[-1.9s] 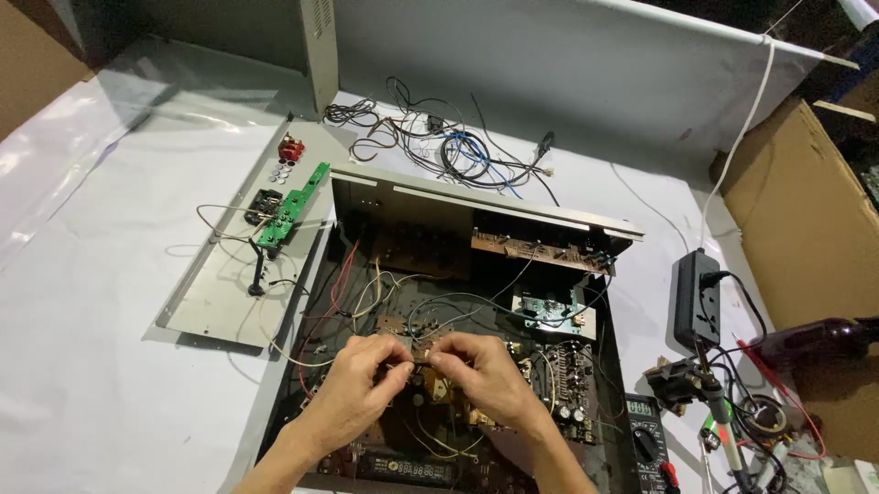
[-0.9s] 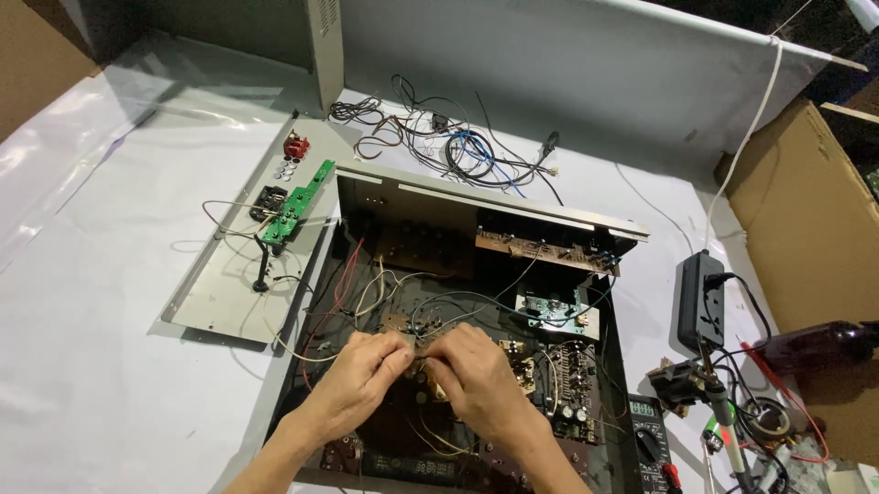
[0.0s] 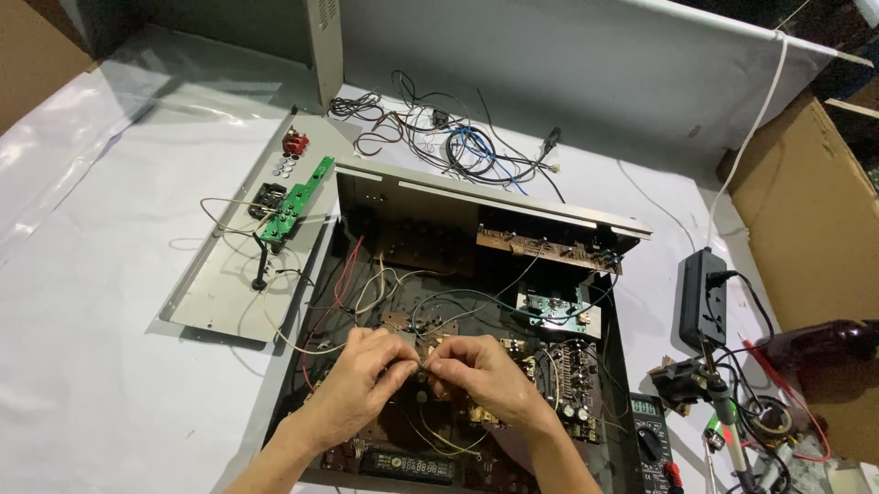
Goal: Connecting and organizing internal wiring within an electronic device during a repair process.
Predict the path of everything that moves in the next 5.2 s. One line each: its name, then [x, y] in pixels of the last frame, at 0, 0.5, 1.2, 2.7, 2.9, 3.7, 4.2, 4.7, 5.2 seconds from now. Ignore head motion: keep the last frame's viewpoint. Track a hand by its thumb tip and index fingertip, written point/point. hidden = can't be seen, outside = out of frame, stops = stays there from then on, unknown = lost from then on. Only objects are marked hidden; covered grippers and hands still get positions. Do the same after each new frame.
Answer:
right hand: [433, 369]/[428, 376] [433, 373]/[432, 380] [434, 370]/[435, 373] [429, 362]/[426, 360] [427, 359]/[426, 358] [428, 361]/[423, 358] [444, 349]/[436, 351] [431, 374]/[427, 369] [442, 370]/[442, 367]

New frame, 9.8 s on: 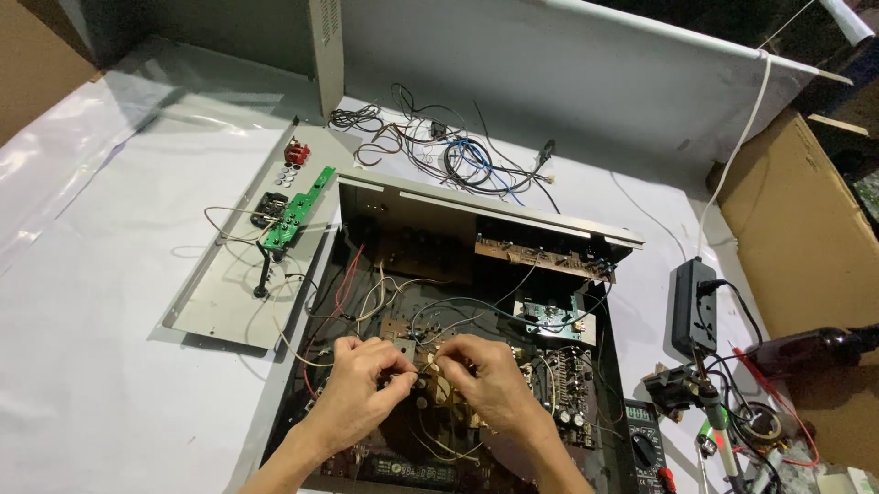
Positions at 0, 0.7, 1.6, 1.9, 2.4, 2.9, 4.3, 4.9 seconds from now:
left hand: [408, 379]/[407, 386] [410, 377]/[408, 391] [406, 382]/[407, 389] [416, 389]/[412, 398] [415, 376]/[414, 384] [406, 384]/[412, 384] [406, 373]/[413, 369] [410, 374]/[409, 389]
right hand: [440, 365]/[436, 366] [435, 378]/[433, 384] [432, 381]/[434, 386] [438, 394]/[434, 400] [439, 377]/[437, 392] [435, 385]/[436, 386] [443, 378]/[444, 381] [436, 383]/[435, 384]

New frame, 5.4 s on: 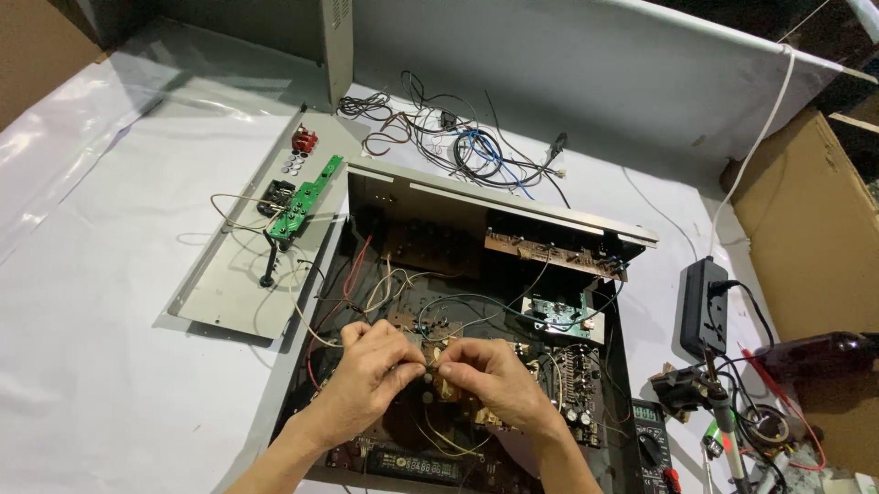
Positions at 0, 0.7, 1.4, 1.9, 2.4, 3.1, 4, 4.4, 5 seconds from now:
right hand: [441, 372]/[437, 378] [432, 375]/[432, 379] [433, 378]/[431, 370] [433, 372]/[433, 368] [435, 372]/[427, 368] [429, 365]/[426, 359] [429, 363]/[426, 356] [427, 363]/[425, 355] [433, 364]/[429, 362]

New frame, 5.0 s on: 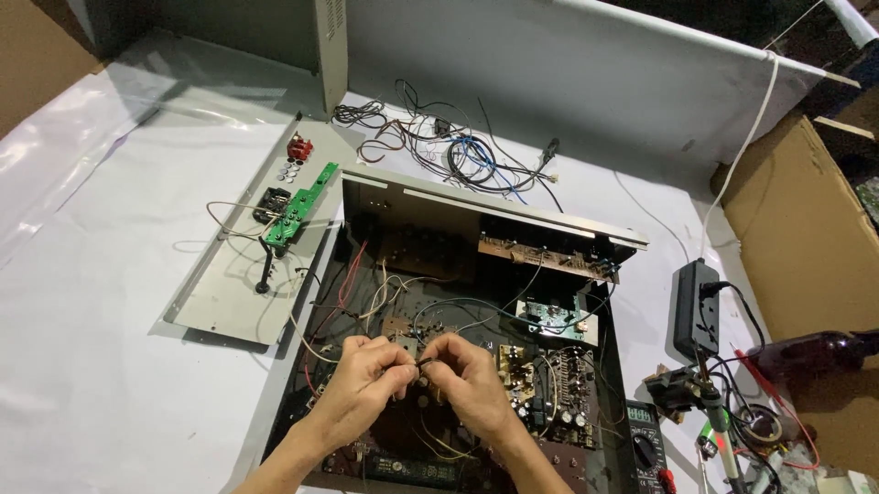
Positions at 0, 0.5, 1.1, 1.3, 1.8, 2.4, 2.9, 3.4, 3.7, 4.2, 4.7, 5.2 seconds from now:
left hand: [408, 369]/[410, 390] [401, 367]/[403, 393] [407, 372]/[408, 387] [406, 370]/[405, 389] [405, 367]/[405, 385] [409, 379]/[407, 383] [410, 367]/[415, 371] [412, 371]/[415, 369] [407, 377]/[414, 365] [395, 366]/[410, 358] stops

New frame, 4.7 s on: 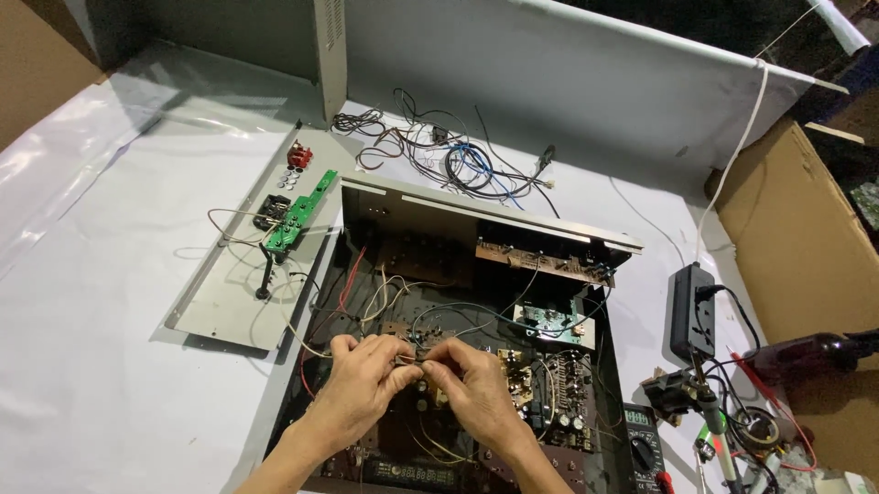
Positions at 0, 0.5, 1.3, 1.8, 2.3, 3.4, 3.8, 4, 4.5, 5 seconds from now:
left hand: [421, 373]/[412, 361] [412, 366]/[411, 364] [410, 368]/[411, 369] [409, 367]/[410, 373] [411, 368]/[410, 378] [412, 369]/[405, 385] [413, 371]/[408, 383] stops

